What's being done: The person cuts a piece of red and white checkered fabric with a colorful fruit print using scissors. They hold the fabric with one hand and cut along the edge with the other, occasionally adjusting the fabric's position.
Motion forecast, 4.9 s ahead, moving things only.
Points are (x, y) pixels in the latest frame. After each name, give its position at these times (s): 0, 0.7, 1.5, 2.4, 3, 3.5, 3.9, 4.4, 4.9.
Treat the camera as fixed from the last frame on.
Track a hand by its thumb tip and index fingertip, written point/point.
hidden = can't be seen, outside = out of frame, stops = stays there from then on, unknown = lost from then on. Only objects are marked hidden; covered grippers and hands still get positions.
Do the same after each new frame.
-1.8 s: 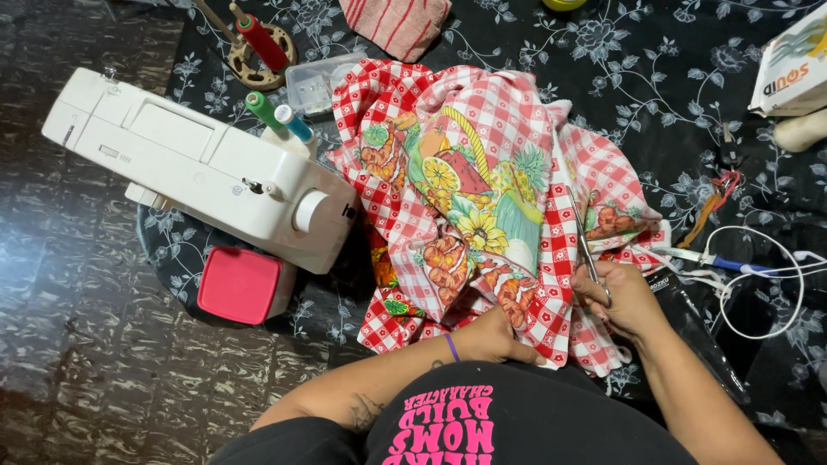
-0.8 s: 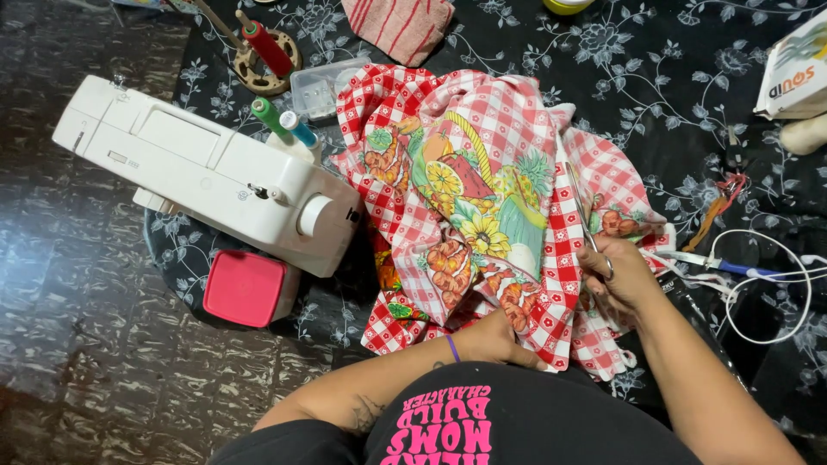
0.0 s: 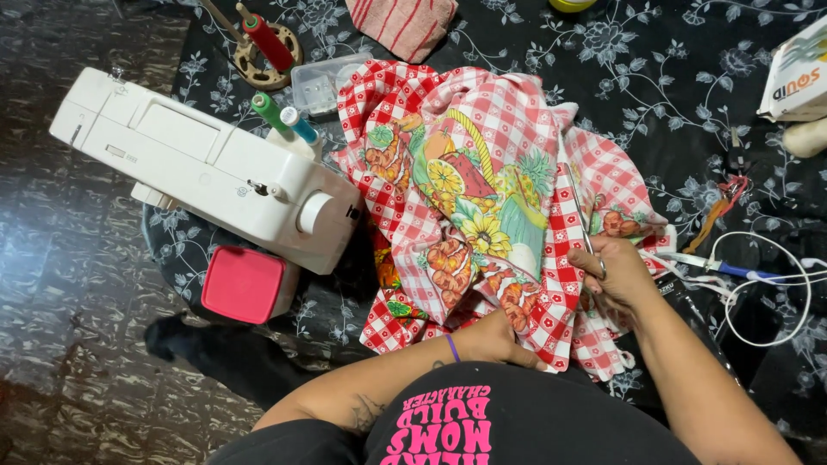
red checkered fruit-print fabric: (488, 216) (490, 215) (490, 216) (491, 216) (491, 216) (500, 220) (515, 226) (511, 216) (514, 178)
metal scissors: (587, 234) (587, 232) (583, 214) (582, 219) (580, 217) (613, 277) (621, 259) (606, 195) (786, 203)
left hand: (545, 370)/(558, 339) (543, 371)/(556, 338) (540, 372)/(554, 339) (542, 368)/(555, 338) (540, 369)/(554, 337) (499, 330)/(478, 305) (557, 183)/(566, 142) (526, 106)/(519, 116) (277, 200)/(297, 243)
right hand: (567, 249)/(574, 260) (569, 247)/(579, 260) (569, 225)/(574, 242) (563, 230)/(567, 239) (561, 232)/(564, 235) (591, 310)/(597, 312) (581, 291)/(606, 279) (575, 232)/(590, 230) (697, 245)/(737, 254)

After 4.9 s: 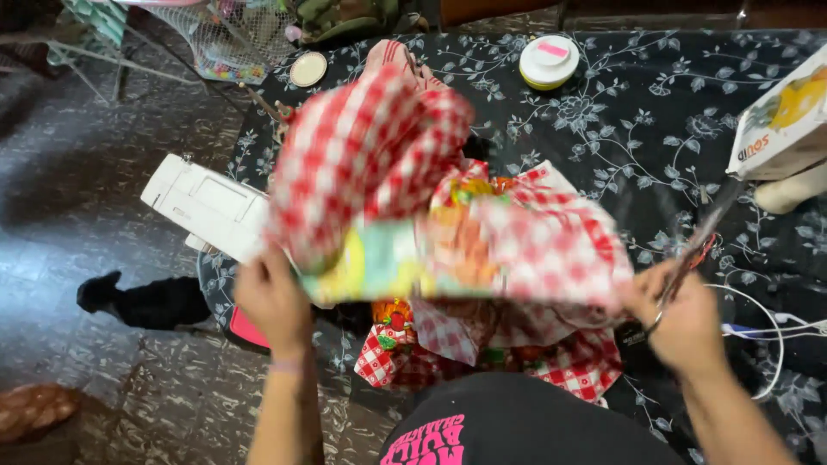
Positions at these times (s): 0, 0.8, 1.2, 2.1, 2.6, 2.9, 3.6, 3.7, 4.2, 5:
red checkered fruit-print fabric: (446, 232) (479, 272) (481, 266) (475, 267) (479, 274) (472, 279) (454, 281) stops
metal scissors: (689, 256) (586, 351) (626, 307) (579, 329) (581, 382) (550, 379) (533, 362) stops
left hand: (265, 247)/(281, 277) (459, 299)/(461, 293) (482, 226)/(477, 226) (508, 375)/(527, 327) (512, 384)/(519, 376) (512, 393)/(518, 388) (497, 406)/(499, 402) stops
right hand: (622, 291)/(652, 299) (564, 383)/(583, 384) (585, 337)/(609, 337) (544, 361)/(574, 362) (580, 411)/(564, 416) (538, 402)/(538, 417) (509, 377)/(508, 369) (510, 379)/(510, 369) (510, 379)/(512, 371) (511, 382)/(518, 377)

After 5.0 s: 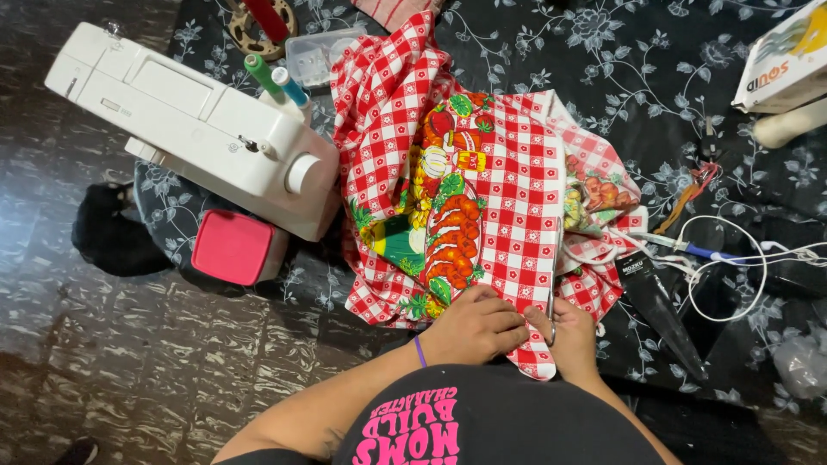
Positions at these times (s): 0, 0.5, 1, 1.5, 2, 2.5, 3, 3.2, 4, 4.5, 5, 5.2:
metal scissors: (552, 291) (552, 292) (562, 302) (562, 285) (560, 269) (558, 271) (557, 275) (558, 275) (565, 260) (560, 251) stops
left hand: (523, 330)/(526, 329) (523, 332)/(526, 329) (524, 336)/(528, 331) (530, 349)/(530, 340) (525, 349)/(529, 337) (523, 348)/(530, 337) stops
right hand: (525, 311)/(529, 307) (524, 312)/(532, 314) (543, 319)/(538, 323) (535, 301)/(533, 296) (527, 273)/(536, 298) (521, 277)/(538, 306) (525, 280)/(542, 307) (527, 285)/(542, 307) (536, 274)/(545, 293) (531, 263)/(542, 286) (528, 270)/(540, 291) (525, 270)/(538, 290)

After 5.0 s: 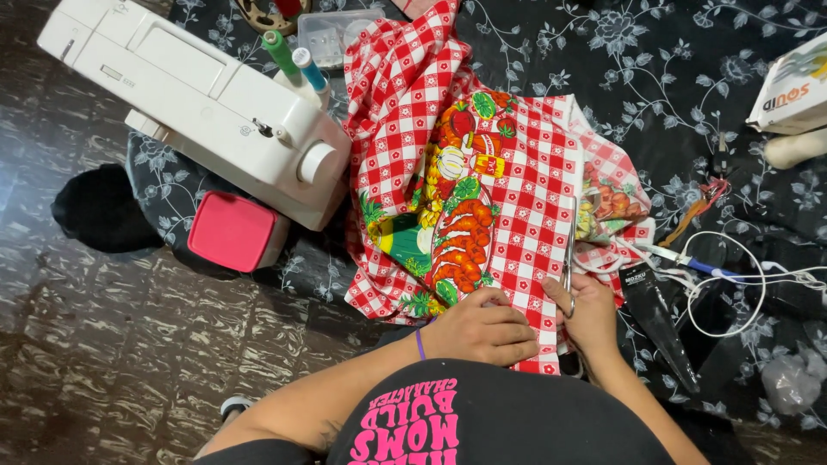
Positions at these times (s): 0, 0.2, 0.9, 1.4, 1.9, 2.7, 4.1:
red checkered fruit-print fabric: (487, 201) (487, 201) (487, 204) (484, 206) (484, 207) (487, 200) (474, 188)
metal scissors: (569, 261) (568, 260) (574, 245) (571, 246) (572, 250) (574, 283) (541, 271)
left hand: (534, 352)/(539, 346) (533, 352)/(537, 345) (527, 361)/(533, 353) (522, 360)/(529, 355) (522, 365)/(528, 356) (466, 305)/(494, 293) (467, 334)/(479, 328)
right hand: (538, 276)/(548, 297) (536, 275)/(546, 296) (545, 249)/(548, 268) (543, 250)/(546, 268) (540, 255)/(544, 273) (554, 307)/(556, 326) (517, 281)/(514, 273)

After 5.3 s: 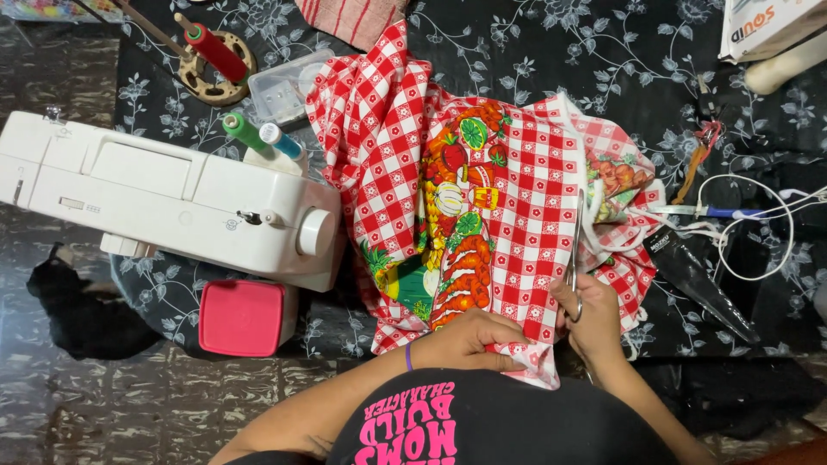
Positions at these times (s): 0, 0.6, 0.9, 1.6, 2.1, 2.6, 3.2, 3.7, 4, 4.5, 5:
metal scissors: (574, 265) (598, 250) (635, 262) (586, 270) (578, 246) (575, 245) (571, 248) (566, 251) (569, 263) (659, 241) (704, 125)
left hand: (526, 364)/(536, 361) (523, 372)/(516, 367) (523, 371)/(503, 366) (522, 383)/(510, 379) (517, 383)/(510, 382) (514, 384)/(484, 374) (510, 384)/(500, 382) (505, 385)/(472, 373) (505, 381)/(508, 379) (425, 318)/(423, 277) (505, 265)/(498, 250)
right hand: (544, 274)/(550, 294) (577, 272)/(575, 287) (616, 279)/(610, 299) (569, 281)/(569, 304) (559, 264)/(551, 270) (556, 264)/(549, 269) (547, 268)/(544, 277) (538, 273)/(539, 286) (547, 281)/(543, 296) (599, 255)/(626, 252) (648, 177)/(674, 167)

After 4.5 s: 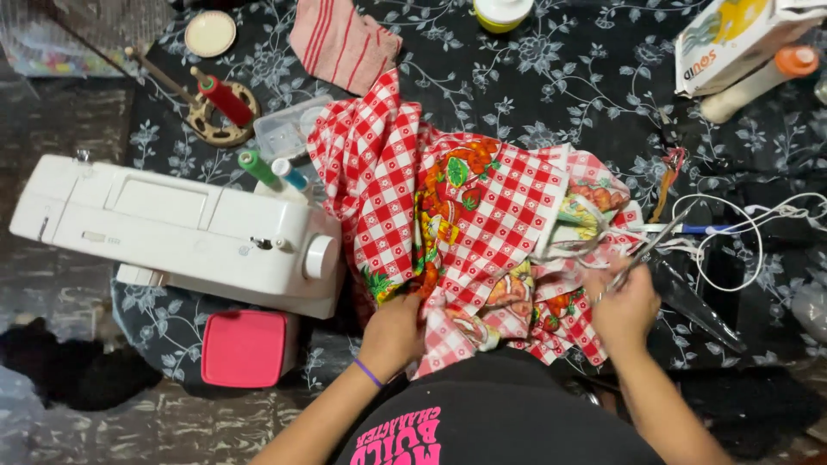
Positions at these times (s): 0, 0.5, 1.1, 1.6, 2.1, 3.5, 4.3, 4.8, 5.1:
red checkered fruit-print fabric: (468, 232) (474, 228) (500, 232) (497, 241) (494, 210) (494, 229) stops
metal scissors: (640, 256) (668, 151) (624, 226) (620, 237) (665, 158) (566, 355) (563, 334) stops
left hand: (425, 342)/(421, 301) (499, 286)/(491, 272) (549, 345)/(529, 340) (491, 208)/(482, 208) (412, 216)/(396, 208) (534, 315)/(538, 308) (550, 324)/(554, 318) stops
right hand: (587, 272)/(611, 268) (624, 199)/(646, 189) (581, 235)/(592, 242) (581, 261)/(601, 251) (595, 198)/(628, 178) (561, 390)/(550, 376) (544, 353)/(547, 366) (540, 357)/(547, 369) (538, 360)/(548, 370)

